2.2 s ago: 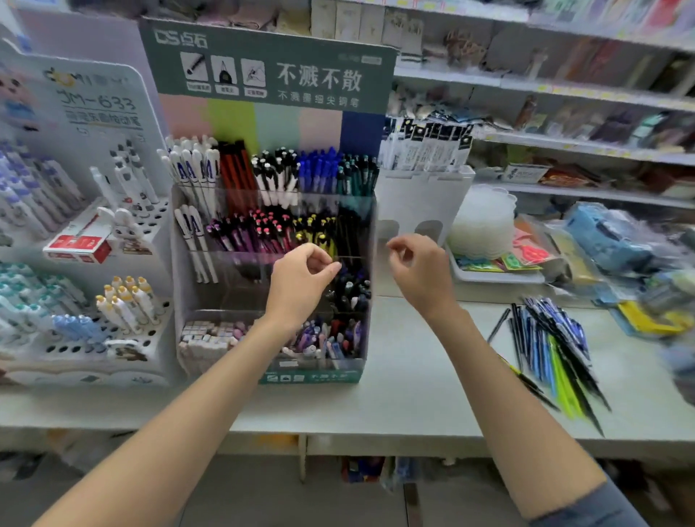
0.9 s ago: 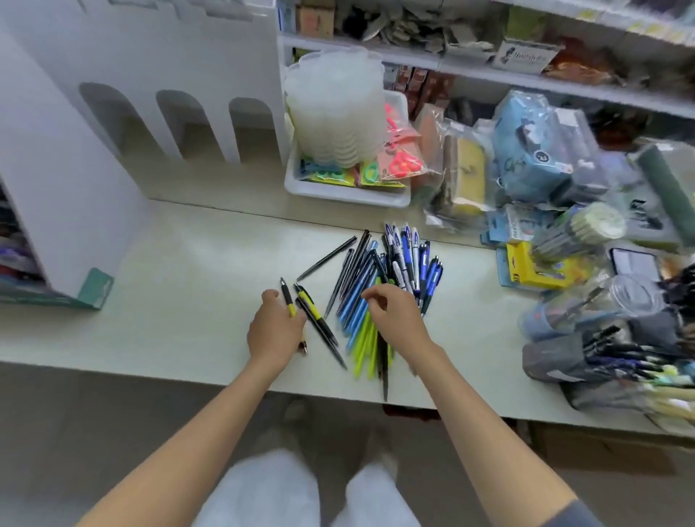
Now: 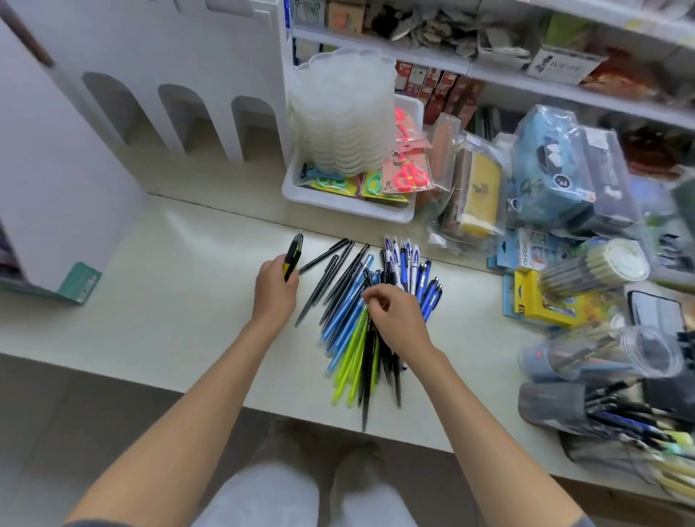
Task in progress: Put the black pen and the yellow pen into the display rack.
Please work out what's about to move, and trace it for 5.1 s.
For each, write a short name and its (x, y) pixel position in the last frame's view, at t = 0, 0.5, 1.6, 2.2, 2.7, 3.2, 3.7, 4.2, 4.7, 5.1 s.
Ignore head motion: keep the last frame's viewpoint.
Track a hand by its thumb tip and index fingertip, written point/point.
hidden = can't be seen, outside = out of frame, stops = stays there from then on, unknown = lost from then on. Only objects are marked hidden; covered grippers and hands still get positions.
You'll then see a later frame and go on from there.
bunch of black and yellow pens: (291, 261) (333, 259) (338, 264) (259, 214) outside outside outside outside outside outside
left hand: (291, 272)/(294, 277) (355, 288)/(324, 264) (344, 282)/(340, 284) (316, 230)/(310, 226) (145, 269)/(160, 248) outside outside outside outside outside
right hand: (374, 299)/(361, 296) (368, 297)/(385, 271) (368, 298)/(389, 274) (349, 253)/(323, 253) (122, 227)/(148, 186) outside outside outside outside outside

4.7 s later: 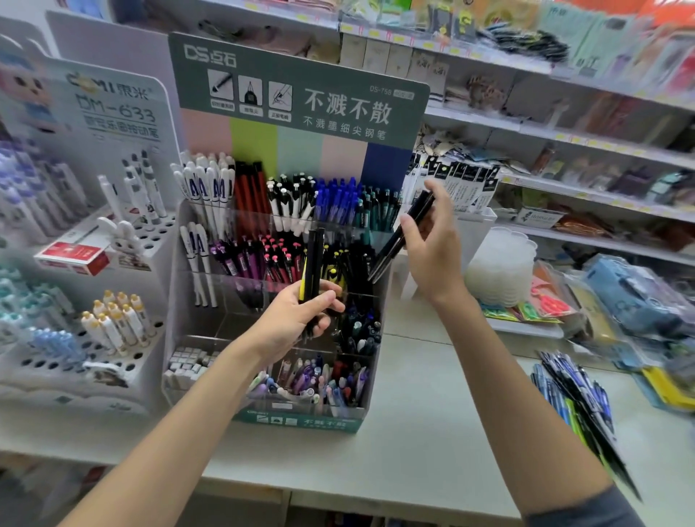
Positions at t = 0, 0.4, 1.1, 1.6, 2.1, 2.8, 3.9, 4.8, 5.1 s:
bunch of black and yellow pens: (312, 278) (310, 275) (328, 277) (299, 275) (305, 277) (313, 265) (320, 275) (325, 283) (325, 283)
left hand: (331, 293)/(337, 293) (331, 293)/(336, 292) (340, 284)/(348, 291) (309, 273)/(327, 277) (318, 277)/(338, 285) (322, 273)/(323, 295) (302, 277)/(302, 265) (427, 310)/(429, 315) (542, 401)/(547, 408)
right hand: (404, 218)/(424, 184) (366, 259)/(371, 241) (346, 256)/(352, 234) (397, 223)/(408, 193) (323, 249)/(328, 226) (305, 250)/(313, 201) (336, 251)/(329, 234) (503, 320)/(493, 311) (628, 433)/(610, 420)

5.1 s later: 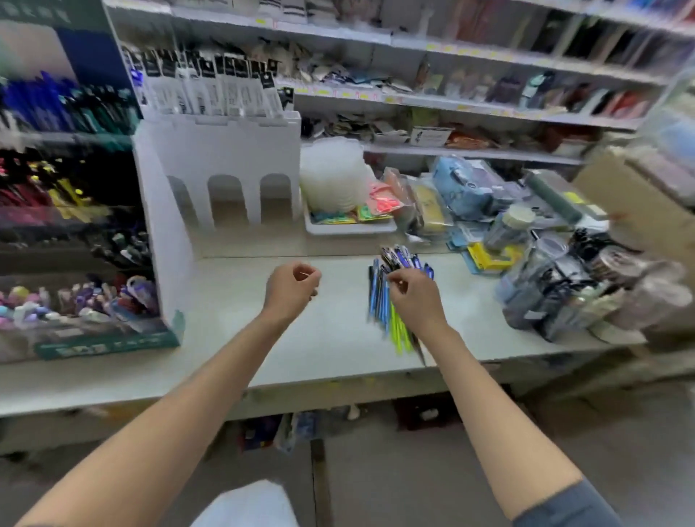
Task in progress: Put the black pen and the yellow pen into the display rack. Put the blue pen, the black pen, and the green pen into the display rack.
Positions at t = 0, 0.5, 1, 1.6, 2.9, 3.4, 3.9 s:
bunch of blue, black and green pens: (376, 291) (376, 291) (376, 291) (383, 288) (366, 290) (366, 228) (380, 221)
left hand: (318, 276)/(320, 280) (386, 294)/(370, 289) (410, 295)/(364, 287) (408, 297)/(368, 288) (376, 288)/(366, 292) (380, 221)/(374, 227) (400, 232)/(391, 226)
right hand: (395, 289)/(386, 282) (446, 308)/(438, 301) (436, 300)/(429, 289) (423, 310)/(412, 295) (418, 313)/(416, 292) (412, 256)/(397, 263) (402, 204)/(396, 199)

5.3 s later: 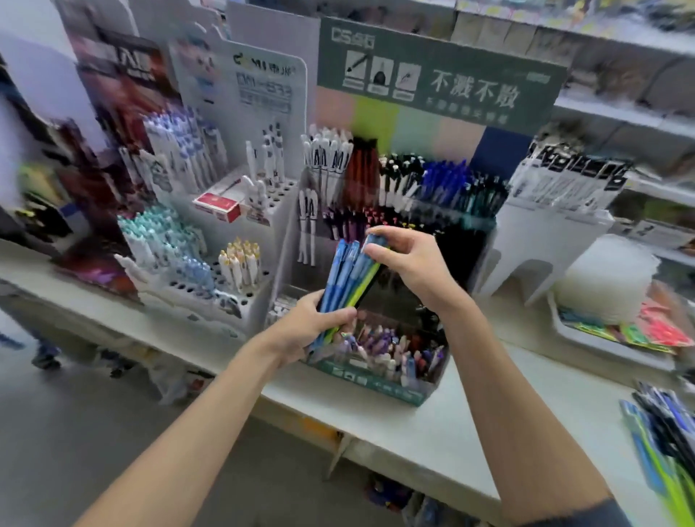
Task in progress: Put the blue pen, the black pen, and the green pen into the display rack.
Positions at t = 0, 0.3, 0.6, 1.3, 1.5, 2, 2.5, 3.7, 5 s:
bunch of blue, black and green pens: (345, 288) (315, 268) (261, 267) (222, 256) (225, 253) (258, 245) (257, 246) (269, 241) (263, 242)
left hand: (354, 315)/(357, 304) (318, 296)/(322, 287) (270, 293)/(274, 287) (227, 275)/(239, 269) (231, 270)/(244, 267) (261, 254)/(274, 267) (262, 253)/(269, 266) (274, 253)/(282, 253) (269, 252)/(283, 249)
right hand: (368, 249)/(368, 236) (354, 216)/(356, 204) (373, 186)/(378, 172) (287, 263)/(293, 247) (288, 253)/(300, 231) (269, 229)/(284, 214) (277, 233)/(292, 215) (293, 217)/(308, 200) (331, 253)/(341, 231)

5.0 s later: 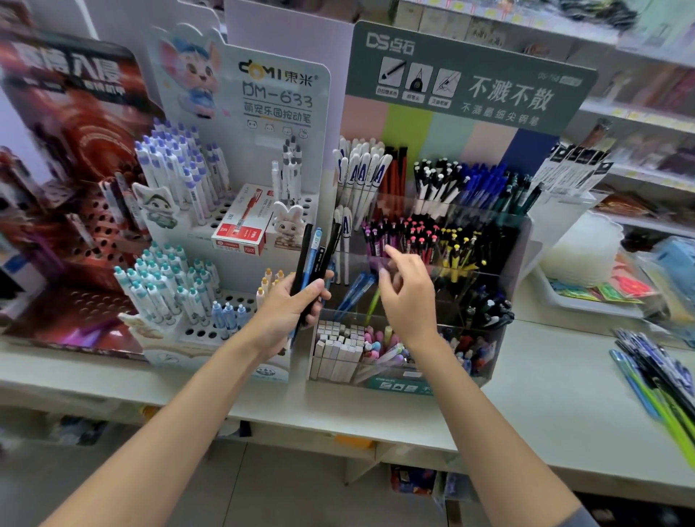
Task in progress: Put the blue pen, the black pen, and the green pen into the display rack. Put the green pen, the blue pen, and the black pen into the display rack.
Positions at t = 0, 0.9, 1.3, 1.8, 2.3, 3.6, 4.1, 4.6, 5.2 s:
bunch of blue, black and green pens: (312, 272) (328, 273) (299, 272) (346, 274) (477, 266) (518, 249) hidden hidden hidden
left hand: (321, 282)/(330, 276) (333, 291)/(343, 291) (304, 282)/(317, 278) (347, 285)/(357, 295) (479, 284)/(481, 314) (505, 260)/(498, 259) (658, 350)/(647, 344) (671, 402)/(629, 386) (673, 400)/(621, 372)
right hand: (382, 271)/(387, 247) (352, 235)/(359, 225) (398, 232)/(405, 218) (366, 258)/(383, 230) (468, 259)/(481, 222) (565, 272)/(565, 255) outside outside outside/(694, 398)

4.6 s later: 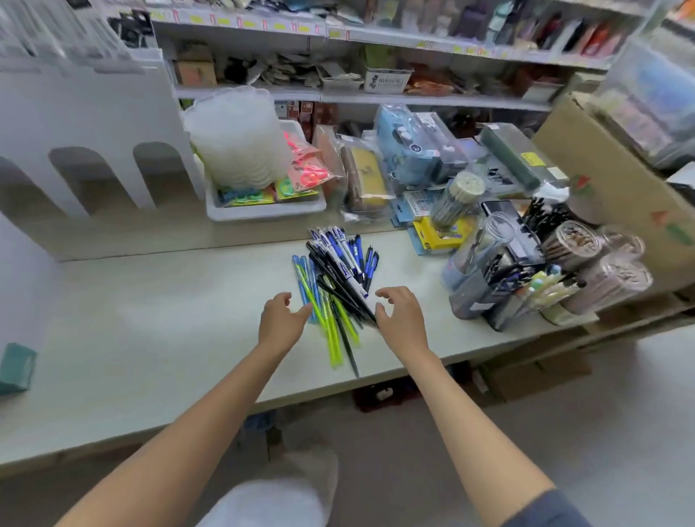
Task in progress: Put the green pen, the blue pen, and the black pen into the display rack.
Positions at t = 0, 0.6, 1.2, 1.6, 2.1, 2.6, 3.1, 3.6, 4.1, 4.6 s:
bunch of green, blue and black pens: (326, 315) (326, 315) (314, 290) (322, 287) (321, 286) (297, 274) (278, 221) (253, 234) (216, 254) (19, 250)
left hand: (311, 303)/(288, 295) (338, 295)/(293, 281) (328, 277)/(278, 277) (333, 284)/(292, 276) (325, 282)/(312, 286) (309, 274)/(296, 272) (300, 226)/(286, 219) (281, 241)/(272, 232) (256, 264)/(242, 254) (95, 282)/(94, 272)
right hand: (380, 306)/(375, 296) (372, 296)/(367, 284) (369, 296)/(361, 286) (365, 295)/(360, 279) (366, 298)/(363, 280) (351, 287)/(347, 272) (325, 261)/(306, 269) (302, 252)/(278, 259) (249, 282)/(221, 279) (6, 282)/(48, 175)

